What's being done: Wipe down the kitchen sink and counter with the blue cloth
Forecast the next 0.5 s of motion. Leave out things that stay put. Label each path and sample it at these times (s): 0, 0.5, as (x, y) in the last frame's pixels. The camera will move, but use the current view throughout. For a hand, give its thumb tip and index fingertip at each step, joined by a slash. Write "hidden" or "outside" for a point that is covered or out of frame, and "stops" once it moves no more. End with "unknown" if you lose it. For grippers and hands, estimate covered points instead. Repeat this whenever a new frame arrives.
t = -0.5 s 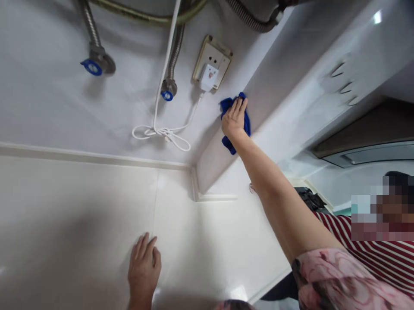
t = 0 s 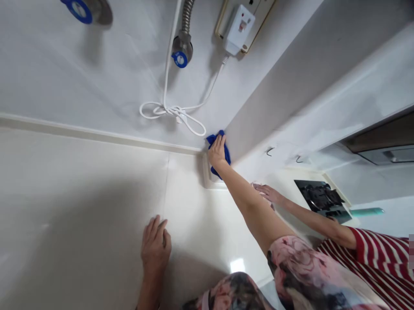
blue cloth: (220, 152) (209, 169)
right hand: (210, 149)/(213, 140) (203, 170)/(203, 161)

